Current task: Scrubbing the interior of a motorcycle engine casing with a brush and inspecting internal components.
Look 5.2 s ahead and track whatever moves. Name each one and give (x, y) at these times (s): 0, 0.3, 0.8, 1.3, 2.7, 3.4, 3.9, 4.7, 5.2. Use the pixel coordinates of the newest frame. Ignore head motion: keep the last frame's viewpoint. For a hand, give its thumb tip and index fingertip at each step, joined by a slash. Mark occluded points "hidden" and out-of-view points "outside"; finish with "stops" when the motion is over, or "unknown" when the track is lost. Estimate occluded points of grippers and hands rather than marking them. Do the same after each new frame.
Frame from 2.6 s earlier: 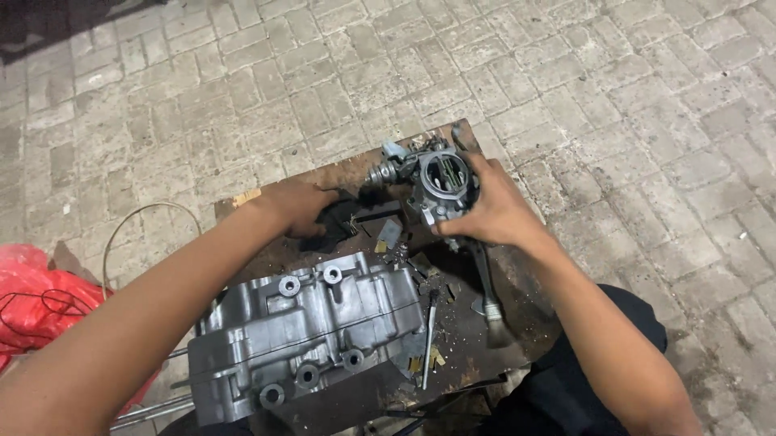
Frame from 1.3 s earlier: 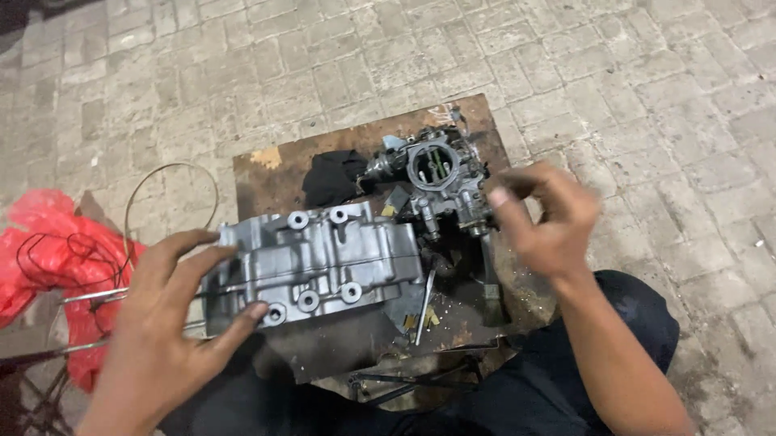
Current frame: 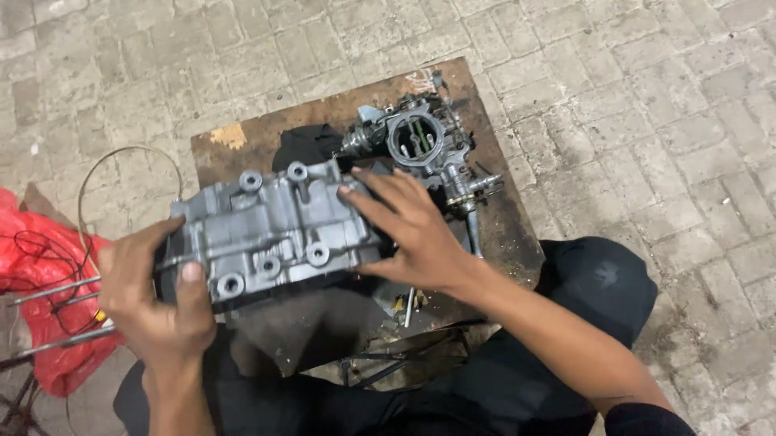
silver engine casing with long studs: (279, 236) (280, 221) (282, 203) (283, 194) (291, 190) (295, 236) (318, 241) (302, 243) (302, 243)
left hand: (201, 263)/(180, 224) (211, 228)/(192, 196) (227, 163)/(212, 157) (229, 115)/(224, 130) (252, 151)/(209, 125) (290, 133)/(254, 143) (331, 150)/(293, 172) (313, 238)/(288, 181) (365, 352)/(365, 251)
right hand: (344, 270)/(343, 190) (354, 257)/(347, 164) (365, 211)/(377, 160) (377, 193)/(383, 152) (359, 251)/(354, 244) (348, 287)/(358, 280) (360, 297)/(368, 301) (390, 346)/(401, 318) (462, 252)/(462, 244)

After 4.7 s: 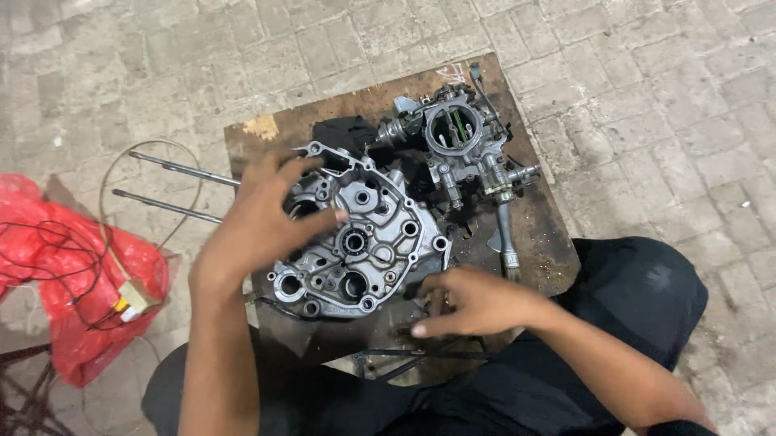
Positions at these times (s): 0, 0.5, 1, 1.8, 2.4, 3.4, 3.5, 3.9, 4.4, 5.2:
left hand: (349, 219)/(322, 163) (394, 335)/(397, 235) (408, 287)/(411, 242) (413, 265)/(396, 277) (393, 269)/(390, 272) (402, 280)/(401, 276) (398, 280)/(398, 278) (342, 256)/(346, 256) (365, 297)/(360, 274) (419, 308)/(418, 295)
right hand: (416, 331)/(423, 306) (489, 241)/(488, 234) (504, 261)/(502, 252) (531, 261)/(532, 247) (487, 279)/(480, 268) (451, 286)/(436, 246) (451, 286)/(436, 267) (461, 290)/(453, 282) (475, 285)/(468, 271) (452, 312)/(453, 307)

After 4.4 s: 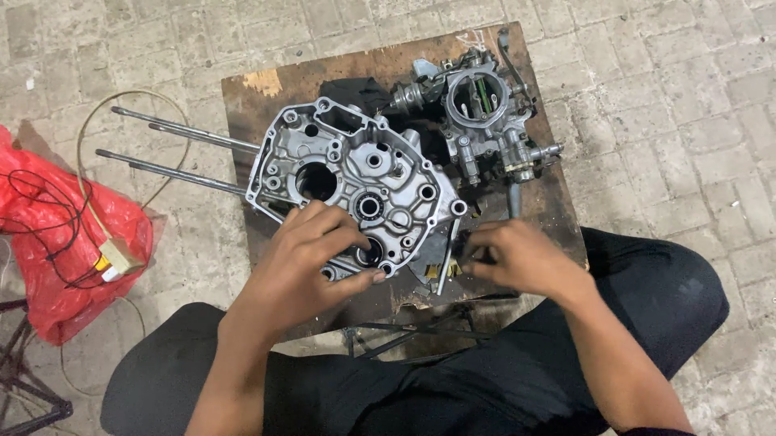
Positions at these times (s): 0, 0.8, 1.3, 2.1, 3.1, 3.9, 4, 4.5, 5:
small piece of sandpaper: hidden (449, 284) (451, 270) hidden (449, 274) (457, 291) (457, 290) (447, 259) (443, 249)
left hand: (372, 274)/(368, 251) (435, 285)/(430, 274) (435, 282)/(444, 271) (439, 259)/(447, 248) (435, 283)/(437, 275) (447, 297)/(445, 286) (443, 302)/(449, 289) (431, 277)/(435, 261) (428, 270)/(431, 245)
right hand: (475, 268)/(467, 255) (459, 292)/(460, 288) (467, 277)/(465, 272) (467, 286)/(474, 269) (452, 289)/(458, 279) (458, 299)/(470, 291) (459, 299)/(469, 292) (454, 266)/(452, 263) (455, 249)/(456, 248)

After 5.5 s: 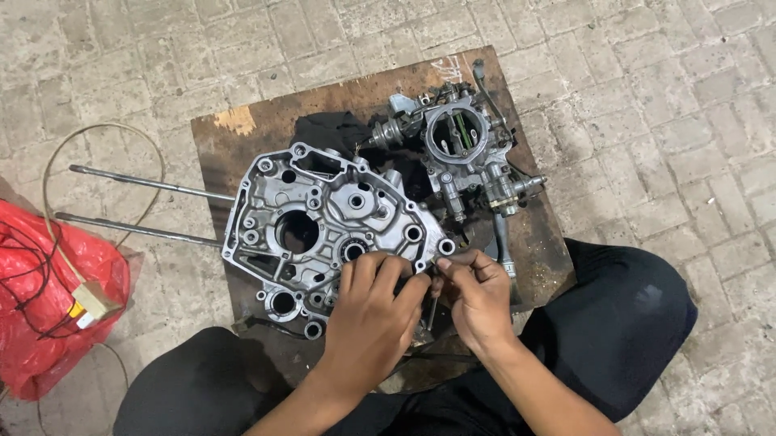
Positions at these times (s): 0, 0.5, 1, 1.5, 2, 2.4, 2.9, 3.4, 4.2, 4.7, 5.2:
small piece of sandpaper: (435, 269) (436, 268) (431, 271) (425, 271) (420, 276) (427, 271) (416, 280) (418, 281) (418, 280) (415, 284) (424, 275)
left hand: (417, 302)/(423, 279) (414, 301)/(420, 280) (414, 300)/(421, 281) (412, 298)/(414, 285) stops
right hand: (445, 266)/(448, 268) (447, 263)/(453, 267) (439, 266)/(441, 270) (434, 269)/(435, 271) (426, 275)/(431, 277) (434, 270)/(440, 272) (422, 277)/(429, 281) (424, 279)/(430, 285) (424, 279)/(432, 286) (425, 284)/(426, 287) (430, 273)/(438, 279)

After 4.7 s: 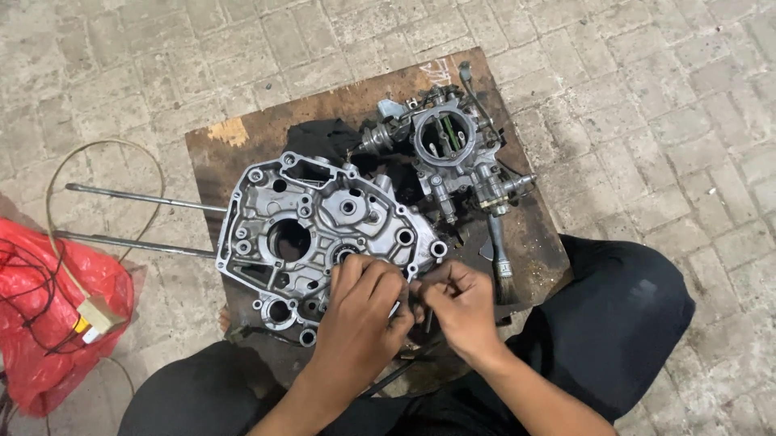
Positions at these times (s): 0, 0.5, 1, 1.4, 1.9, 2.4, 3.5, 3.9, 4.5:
small piece of sandpaper: (411, 289) (419, 280) (424, 272) (425, 269) (420, 277) (415, 280) (428, 287) (426, 280) (419, 276)
right hand: (420, 289)/(422, 292) (426, 278)/(434, 284) (430, 271)/(436, 278) (432, 271)/(437, 278) (425, 279)/(431, 282) (426, 278)/(429, 279) (433, 295)/(432, 283) (432, 284)/(430, 279) (429, 274)/(430, 276)

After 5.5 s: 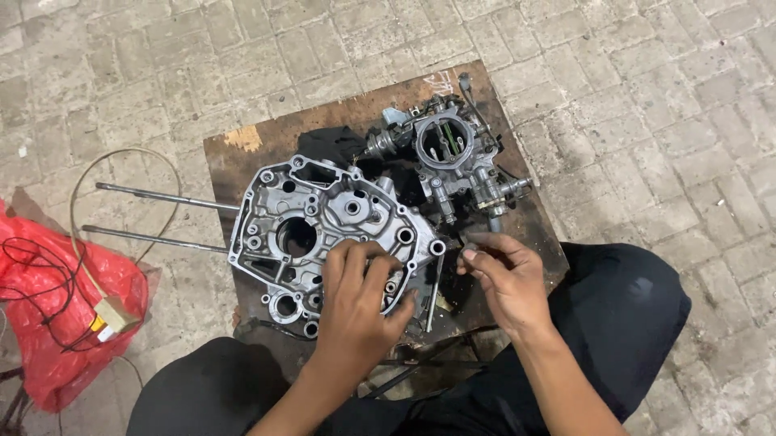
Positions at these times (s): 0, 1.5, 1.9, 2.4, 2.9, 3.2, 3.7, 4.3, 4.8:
silver engine casing with long studs: (330, 243) (310, 261) stops
small piece of sandpaper: (468, 247) (403, 282) (402, 289) (405, 287) (407, 288) (406, 292) (407, 292) (411, 293) (414, 298)
left hand: (409, 294)/(398, 269) (389, 328)/(379, 299) (394, 333)/(382, 286) (388, 335)/(385, 286) (389, 334)/(388, 277) stops
right hand: (473, 257)/(471, 238) (409, 291)/(407, 288) (406, 295)/(410, 294) (411, 296)/(412, 288) (412, 296)/(420, 287) (412, 300)/(418, 295) (412, 301)/(417, 294) (413, 304)/(420, 299) (419, 305)/(415, 303)

